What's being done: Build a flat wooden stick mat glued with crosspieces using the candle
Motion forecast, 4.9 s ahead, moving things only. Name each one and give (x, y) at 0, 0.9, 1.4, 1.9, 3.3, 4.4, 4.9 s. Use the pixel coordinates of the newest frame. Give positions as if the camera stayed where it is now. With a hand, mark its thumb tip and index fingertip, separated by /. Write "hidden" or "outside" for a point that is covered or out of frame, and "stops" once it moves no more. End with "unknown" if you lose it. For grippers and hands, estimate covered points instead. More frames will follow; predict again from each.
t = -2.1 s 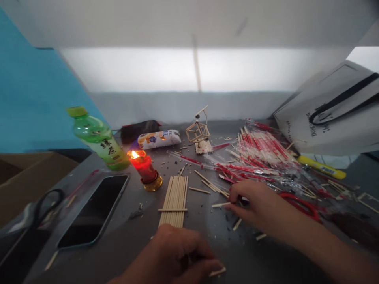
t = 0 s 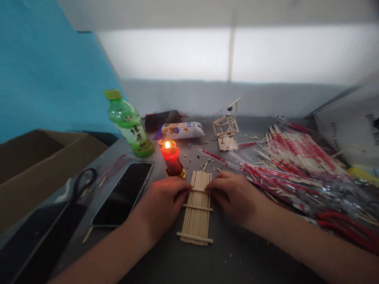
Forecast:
short wooden crosspiece stick: (199, 190) (201, 186) (202, 188) (202, 185) (202, 180) (203, 181) (204, 183)
left hand: (188, 190)/(195, 192) (189, 191)/(196, 188) (190, 191)/(194, 192) (192, 192)/(196, 193) (194, 188)/(201, 194) (196, 189)/(201, 195) (196, 191)/(200, 198)
right hand: (214, 191)/(205, 197) (215, 185)/(206, 188) (217, 191)/(210, 192) (226, 196)/(210, 199) (218, 190)/(213, 195) (225, 182)/(213, 186) (226, 181)/(212, 184)

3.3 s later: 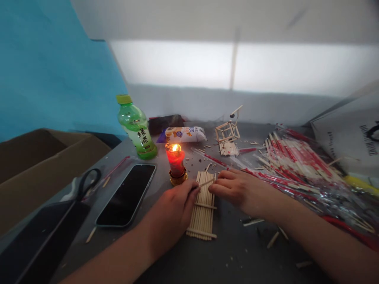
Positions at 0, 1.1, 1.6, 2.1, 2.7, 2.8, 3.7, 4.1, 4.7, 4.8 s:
short wooden crosspiece stick: (205, 183) (206, 184) (206, 186) (207, 186) (210, 199) (210, 200) (212, 203) (208, 203) (208, 193) (208, 193)
left hand: (197, 190)/(204, 197) (199, 191)/(203, 197) (199, 193)/(203, 201) (200, 193)/(203, 199) (201, 203)/(207, 205) (201, 203)/(206, 204) (200, 205)/(205, 205) (200, 205)/(206, 198) (196, 195)/(202, 192) (196, 195)/(202, 193)
right hand: (220, 193)/(214, 198) (227, 186)/(214, 190) (227, 185)/(214, 188) (226, 184)/(217, 185) (217, 205)/(216, 195) (216, 210)/(219, 196) (213, 210)/(221, 201) (218, 203)/(218, 207) (220, 196)/(219, 200) (219, 197)/(217, 200)

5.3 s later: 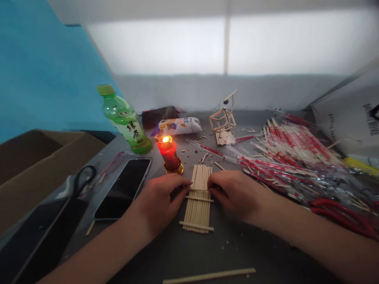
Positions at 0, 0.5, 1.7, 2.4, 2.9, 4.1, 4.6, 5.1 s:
flat wooden stick mat: (199, 199) (199, 199) (199, 199) (199, 199) (199, 199) (210, 201) (211, 205) (212, 207)
short wooden crosspiece stick: (199, 189) (199, 184) (201, 187) (204, 187) (202, 186) (182, 175) (185, 180) (187, 185)
left hand: (189, 187)/(194, 188) (188, 185)/(194, 185) (189, 186)/(198, 185) (201, 190)/(202, 182) (200, 189)/(198, 180) (184, 181)/(191, 178) (205, 188)/(202, 192) (208, 192)/(205, 199)
right hand: (212, 190)/(212, 195) (210, 184)/(212, 190) (211, 188)/(211, 193) (214, 172)/(212, 166) (214, 169)/(212, 168) (209, 177)/(206, 168) (205, 177)/(204, 173) (214, 153)/(216, 158)

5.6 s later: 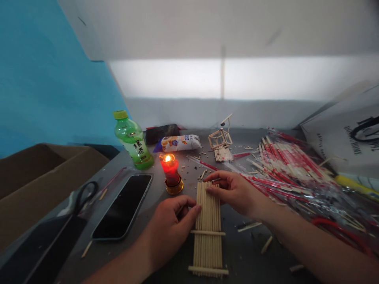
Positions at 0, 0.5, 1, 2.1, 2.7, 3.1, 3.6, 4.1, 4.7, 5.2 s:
short wooden crosspiece stick: (188, 207) (179, 207) (187, 215) (202, 205) (204, 206) (204, 207) stops
left hand: (204, 206)/(201, 220) (193, 203)/(194, 197) (201, 220)/(204, 190) (193, 207)/(198, 209) (191, 208)/(202, 210) (193, 209)/(205, 212) (191, 210)/(203, 212) (191, 210)/(203, 214) (198, 210)/(210, 218) (196, 211)/(210, 218)
right hand: (206, 191)/(204, 185) (210, 193)/(202, 191) (198, 212)/(189, 211) (215, 205)/(209, 207) (217, 206)/(209, 209) (218, 208)/(211, 212) (216, 206)/(211, 213) (217, 207)/(210, 216) (215, 210)/(208, 219) (216, 210)/(210, 219)

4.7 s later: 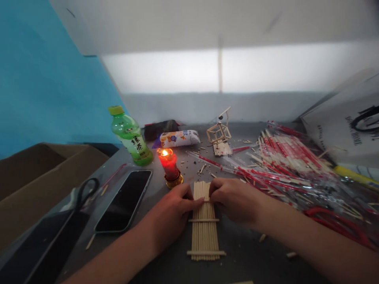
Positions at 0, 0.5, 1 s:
left hand: (197, 203)/(210, 209) (196, 204)/(210, 209) (190, 204)/(208, 196)

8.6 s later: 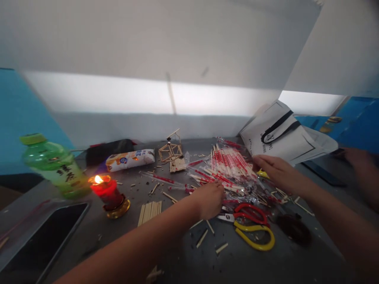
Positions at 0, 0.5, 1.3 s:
short wooden crosspiece stick: hidden (166, 213) (133, 227)
translucent glue stick: hidden (183, 185) (104, 175)
left hand: (230, 204)/(231, 193) (164, 218)/(175, 230) (124, 231)/(142, 219)
right hand: (252, 160)/(247, 169) (187, 179)/(189, 181) (114, 173)/(112, 171)

